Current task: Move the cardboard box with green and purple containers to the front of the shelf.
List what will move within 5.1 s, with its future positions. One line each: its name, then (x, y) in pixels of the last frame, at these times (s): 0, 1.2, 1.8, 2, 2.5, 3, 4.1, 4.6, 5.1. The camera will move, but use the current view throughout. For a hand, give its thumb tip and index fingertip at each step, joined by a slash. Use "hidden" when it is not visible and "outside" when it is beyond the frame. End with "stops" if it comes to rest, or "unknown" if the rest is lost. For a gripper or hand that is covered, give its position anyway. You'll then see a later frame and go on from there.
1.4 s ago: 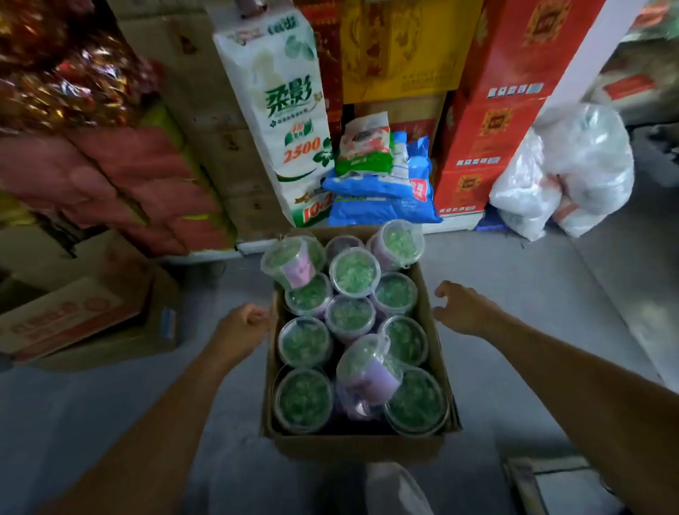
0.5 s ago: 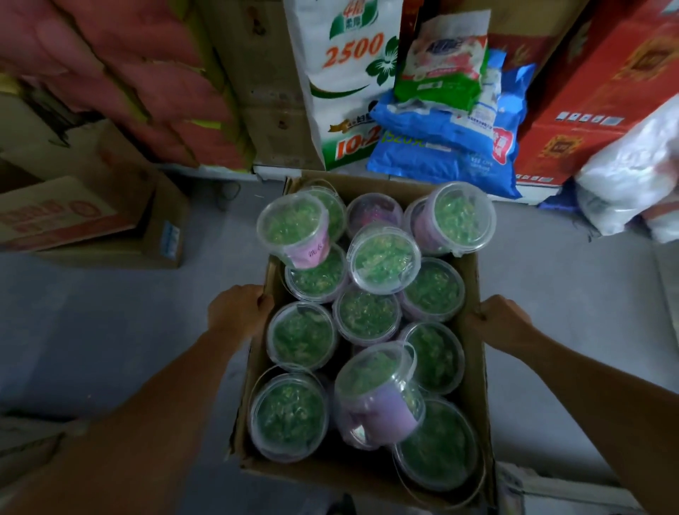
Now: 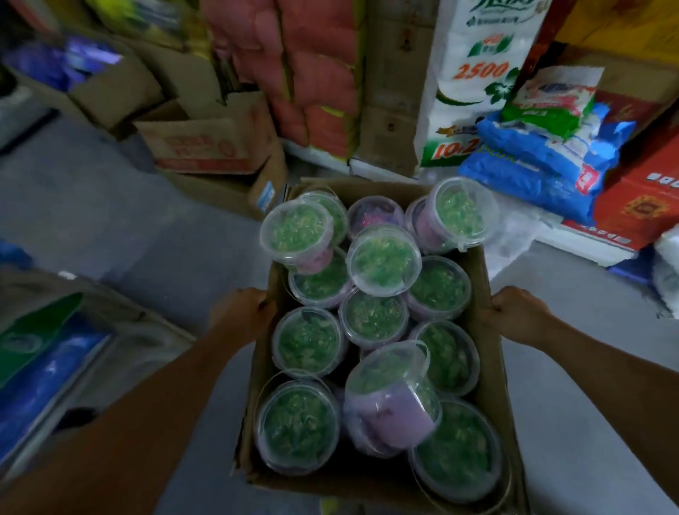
cardboard box of tubs: (377, 348) outside hidden hidden hidden hidden hidden hidden hidden
right hand: (483, 312)/(509, 324) outside unknown

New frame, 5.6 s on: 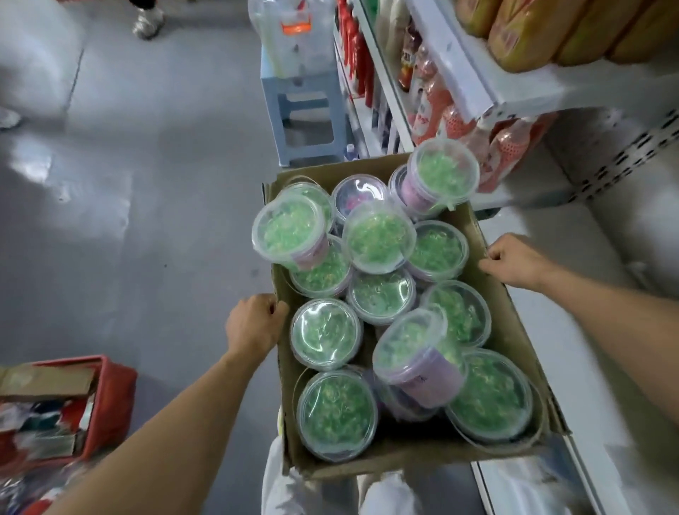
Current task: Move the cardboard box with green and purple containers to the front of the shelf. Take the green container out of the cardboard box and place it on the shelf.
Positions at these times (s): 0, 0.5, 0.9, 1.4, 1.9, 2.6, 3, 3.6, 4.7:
cardboard box of tubs: (395, 316) (391, 301) (373, 304) stops
green pod tub with pink label: (379, 237) (379, 237) (379, 237) (383, 233) (375, 218) outside hidden hidden outside
green pod tub with pink label: (291, 231) (291, 231) (291, 231) (301, 227) (302, 220) (459, 213) outside outside outside
left hand: (275, 305)/(267, 322) (288, 298)/(278, 311) (277, 283)/(278, 296) (277, 217)/(276, 235) (282, 213)/(267, 223) (424, 205)/(422, 184) outside/(625, 90) unknown
right hand: (483, 265)/(507, 270) (474, 262)/(489, 275) (471, 254)/(481, 245) (407, 231)/(418, 229) (401, 211)/(413, 223) outside unknown

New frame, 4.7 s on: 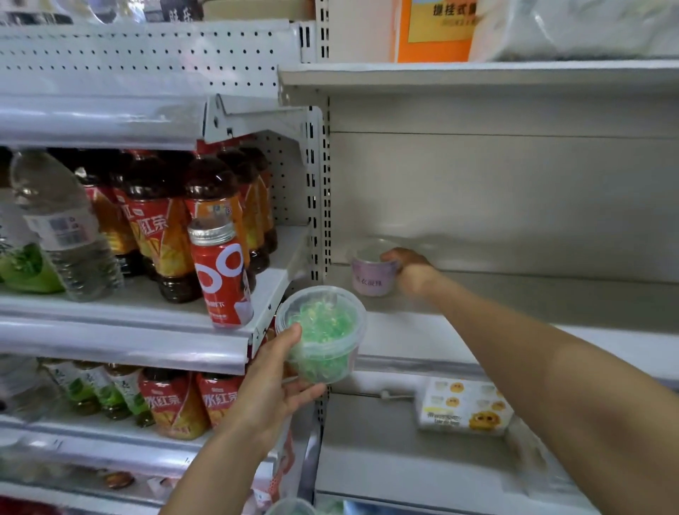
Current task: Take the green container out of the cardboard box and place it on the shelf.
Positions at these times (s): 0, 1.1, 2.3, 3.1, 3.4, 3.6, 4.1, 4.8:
green pod tub with pink label: (373, 268) (395, 268) (381, 262) (370, 260) stops
green pod tub with pink label: (321, 333) (397, 330) (439, 268) (433, 256) stops
left hand: (300, 328)/(306, 331) (380, 295)/(390, 329) (364, 264)/(382, 248) (392, 301)/(392, 283) (388, 422)/(390, 394) outside/(390, 514) outside outside
right hand: (389, 275)/(384, 274) (439, 341)/(419, 267) (454, 273)/(451, 256) (471, 310)/(457, 287) (485, 430)/(467, 409) outside outside outside

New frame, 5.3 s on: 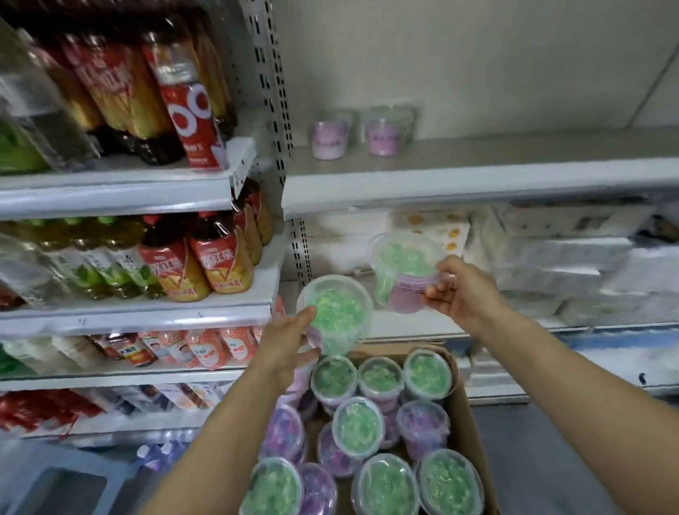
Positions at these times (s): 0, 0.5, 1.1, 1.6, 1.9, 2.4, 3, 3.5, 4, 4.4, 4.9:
green pod tub with pink label: (406, 272) (452, 158) (470, 143) (448, 129) (440, 127) (466, 97) (466, 97) (466, 97) (454, 118) (444, 124) (439, 131)
green pod tub with pink label: (335, 314) (347, 179) (404, 121) (400, 123) (398, 128) (432, 124) (470, 127) (488, 126) (521, 129) (503, 121) (503, 121)
left hand: (316, 310)/(318, 323) (327, 185)/(326, 213) (372, 131)/(374, 150) (372, 130)/(374, 148) (373, 132)/(374, 148) (406, 120)/(403, 137) (442, 105)/(441, 146) (490, 114)/(485, 138) (466, 134)/(462, 122) (458, 144)/(457, 114) (465, 139)/(456, 115)
right hand: (435, 267)/(437, 271) (479, 158)/(481, 161) (488, 131)/(511, 120) (451, 139)/(446, 121) (447, 134)/(437, 119) (454, 141)/(439, 110) (492, 119)/(487, 98) (497, 129)/(489, 120) (543, 133)/(534, 125) (528, 121)/(520, 115) (529, 125)/(518, 108)

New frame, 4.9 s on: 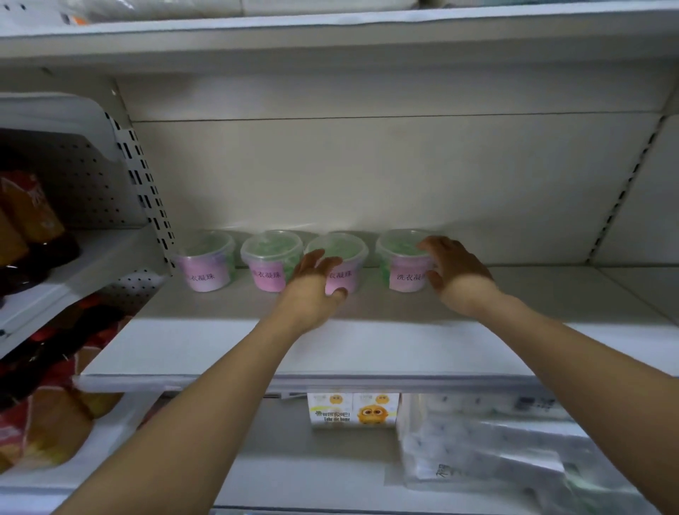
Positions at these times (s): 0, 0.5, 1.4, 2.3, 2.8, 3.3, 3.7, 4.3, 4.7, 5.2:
green pod tub with pink label: hidden hidden outside outside outside (448, 358) (458, 303) (244, 323) (169, 318) (131, 317)
green pod tub with pink label: hidden outside outside outside outside (280, 401) (322, 327) (106, 384) (75, 399) (119, 392)
left hand: (344, 289)/(340, 255) (261, 431)/(271, 415) outside outside outside (251, 400)/(240, 418) (301, 325)/(294, 344) (43, 401)/(44, 417) outside (2, 414)/(21, 424)
right hand: (433, 272)/(423, 248) (353, 420)/(343, 395) outside outside outside (496, 345)/(511, 361) (489, 290)/(496, 298) (265, 306)/(275, 313) (179, 303)/(215, 301) (138, 350)/(115, 347)

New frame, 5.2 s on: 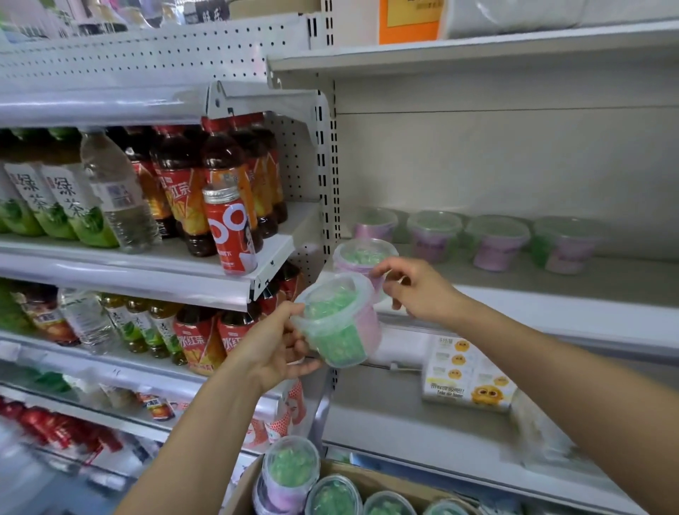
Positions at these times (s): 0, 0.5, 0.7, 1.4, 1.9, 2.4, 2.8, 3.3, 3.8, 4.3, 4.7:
green pod tub with pink label: (338, 320) (398, 328) (426, 296) (431, 275) stops
green pod tub with pink label: (388, 505) (388, 505) (388, 505) (388, 505) (388, 505) (388, 505) (388, 505) outside outside (381, 511) (382, 465)
green pod tub with pink label: (446, 509) (446, 509) (446, 509) (446, 509) (446, 509) (446, 509) (446, 509) outside outside outside (470, 444)
left hand: (310, 311)/(313, 322) (376, 296)/(384, 305) (372, 273)/(364, 276) (376, 290)/(372, 252) (373, 288)/(368, 250) (393, 435)/(398, 426) outside outside outside (364, 510)/outside (364, 464)/(367, 467)
right hand: (387, 282)/(371, 277) (424, 283)/(413, 327) (456, 270)/(446, 296) (447, 249)/(454, 270) (474, 285)/(475, 285) (472, 448)/(470, 457) outside outside outside (505, 514)/outside (509, 430)/(511, 444)

